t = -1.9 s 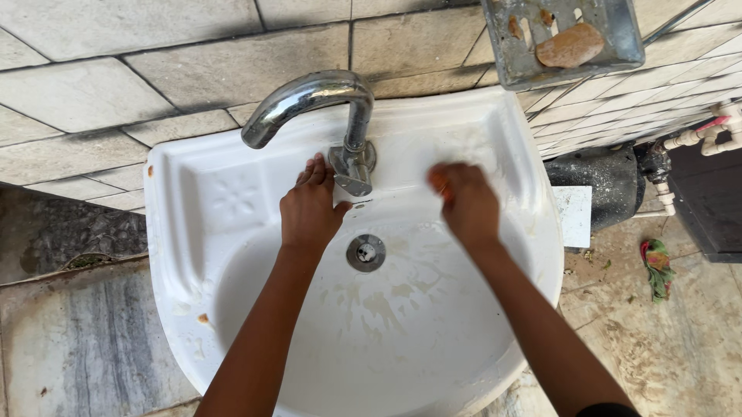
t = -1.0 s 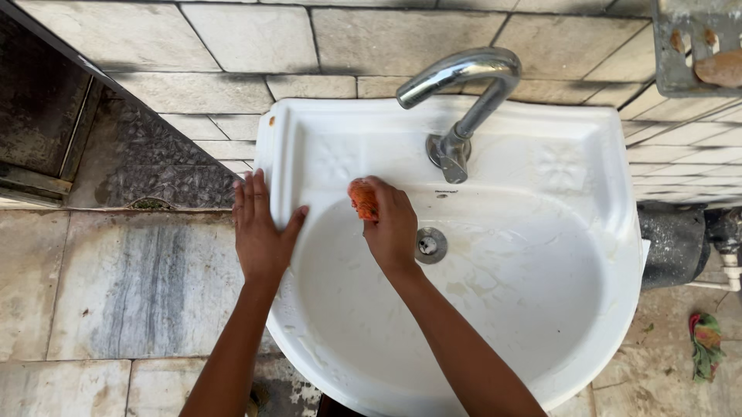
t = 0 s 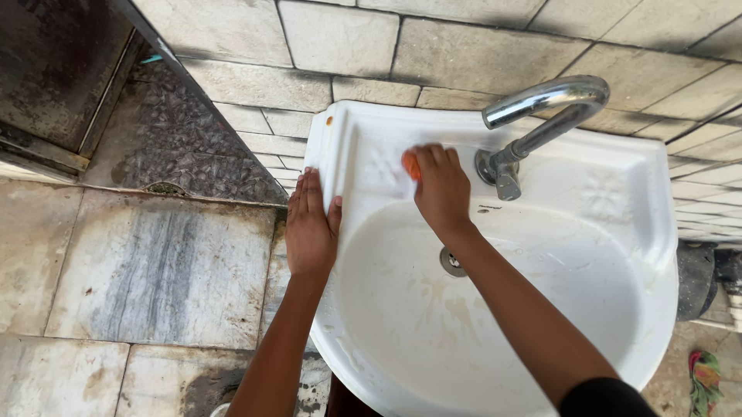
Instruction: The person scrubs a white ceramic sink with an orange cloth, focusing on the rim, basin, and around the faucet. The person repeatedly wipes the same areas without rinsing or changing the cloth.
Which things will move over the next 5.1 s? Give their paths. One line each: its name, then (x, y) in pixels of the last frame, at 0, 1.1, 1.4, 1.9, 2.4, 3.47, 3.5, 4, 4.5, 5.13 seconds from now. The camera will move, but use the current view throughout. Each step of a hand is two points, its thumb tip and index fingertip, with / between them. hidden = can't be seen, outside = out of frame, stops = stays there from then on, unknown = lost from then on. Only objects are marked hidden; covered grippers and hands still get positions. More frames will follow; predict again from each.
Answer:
orange cloth: (412, 166) (375, 204) (430, 164) (475, 183) (489, 187) (467, 192) (485, 195) (445, 198) (410, 208) (471, 209)
chrome gooseneck faucet: (579, 102) (579, 102) (579, 102) (591, 110) (594, 101) stops
left hand: (337, 194)/(311, 170) (335, 195)/(313, 171) (335, 194)/(313, 172) (335, 194)/(313, 170) (336, 194)/(313, 169) (335, 193)/(313, 169) (335, 193)/(313, 169) (335, 193)/(313, 169) (361, 207)/(310, 168) (352, 201)/(309, 165)
right hand: (412, 175)/(400, 153) (391, 204)/(375, 185) (446, 179)/(437, 154) (485, 195)/(463, 166) (490, 204)/(463, 174) (471, 198)/(465, 183) (485, 203)/(482, 188) (459, 204)/(450, 191) (422, 216)/(412, 193) (473, 215)/(466, 193)

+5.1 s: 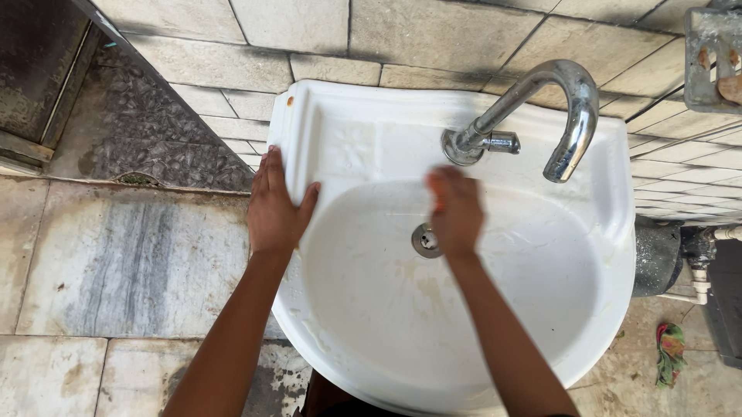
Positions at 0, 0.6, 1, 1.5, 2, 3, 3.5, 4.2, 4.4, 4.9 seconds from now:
orange cloth: (437, 191) (457, 184) (387, 188) (353, 179) (383, 178) (349, 137) (337, 143) (322, 149) (329, 167) (315, 242)
left hand: (317, 185)/(271, 149) (318, 185)/(275, 147) (316, 186)/(272, 150) (313, 181)/(271, 148) (314, 181)/(273, 147) (312, 177)/(274, 148) (307, 177)/(276, 152) (295, 172)/(275, 150) stops
right hand: (440, 197)/(432, 174) (458, 182)/(455, 171) (404, 195)/(400, 175) (375, 186)/(369, 173) (399, 182)/(387, 166) (365, 161)/(353, 148) (350, 164)/(338, 147) (335, 168)/(323, 146) (340, 178)/(324, 154) (332, 248)/(313, 220)

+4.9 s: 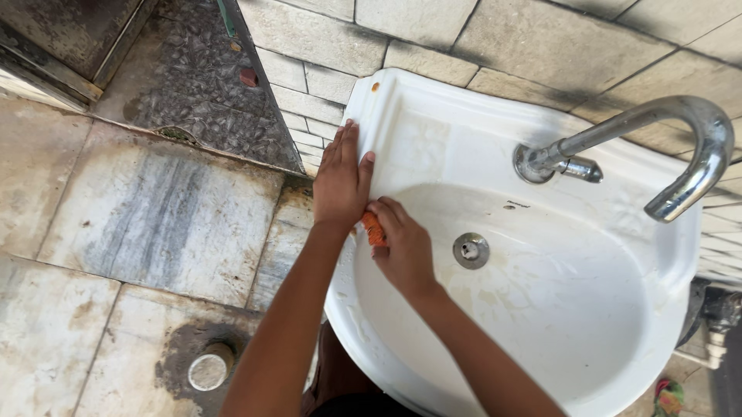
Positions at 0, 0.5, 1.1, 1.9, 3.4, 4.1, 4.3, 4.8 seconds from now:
orange cloth: (373, 227) (389, 200) (375, 212) (390, 180) (401, 99) (459, 176) (470, 129) (550, 123)
left hand: (368, 152)/(352, 126) (360, 149)/(353, 122) (360, 149)/(350, 120) (353, 173)/(353, 143) (384, 151)/(358, 100) (454, 156)/(445, 144) (458, 140)/(453, 107) (525, 138)/(547, 93)
right hand: (387, 236)/(377, 204) (394, 198)/(388, 167) (381, 224)/(371, 197) (391, 183)/(389, 148) (417, 116)/(411, 83) (475, 192)/(482, 165) (586, 205)/(607, 187) (591, 192)/(611, 176)

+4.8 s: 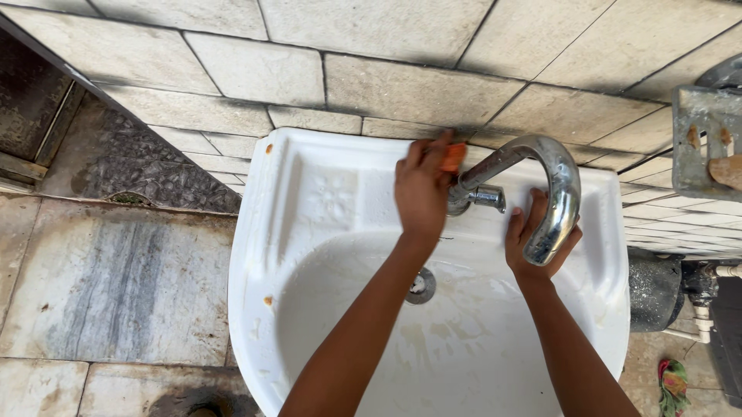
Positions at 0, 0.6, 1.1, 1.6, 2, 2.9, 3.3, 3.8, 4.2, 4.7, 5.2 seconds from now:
orange cloth: (452, 158) (462, 157) (488, 146) (493, 143) (449, 153) (393, 176) (423, 176) (441, 173) (333, 164) (324, 170) (412, 180)
left hand: (434, 174)/(442, 130) (446, 163)/(462, 146) (468, 158)/(483, 142) (470, 160)/(483, 147) (428, 155)/(444, 146) (385, 184)/(401, 172) (412, 188)/(415, 181) (432, 185)/(450, 165) (314, 166)/(328, 147) (316, 177)/(323, 162) (399, 186)/(409, 173)
right hand: (518, 210)/(535, 191) (512, 211)/(534, 192) (506, 215)/(531, 195) (502, 215)/(532, 195) (504, 212)/(534, 192) (499, 216)/(528, 196) (499, 215)/(529, 192) (500, 216)/(530, 193) (494, 215)/(526, 196) stops

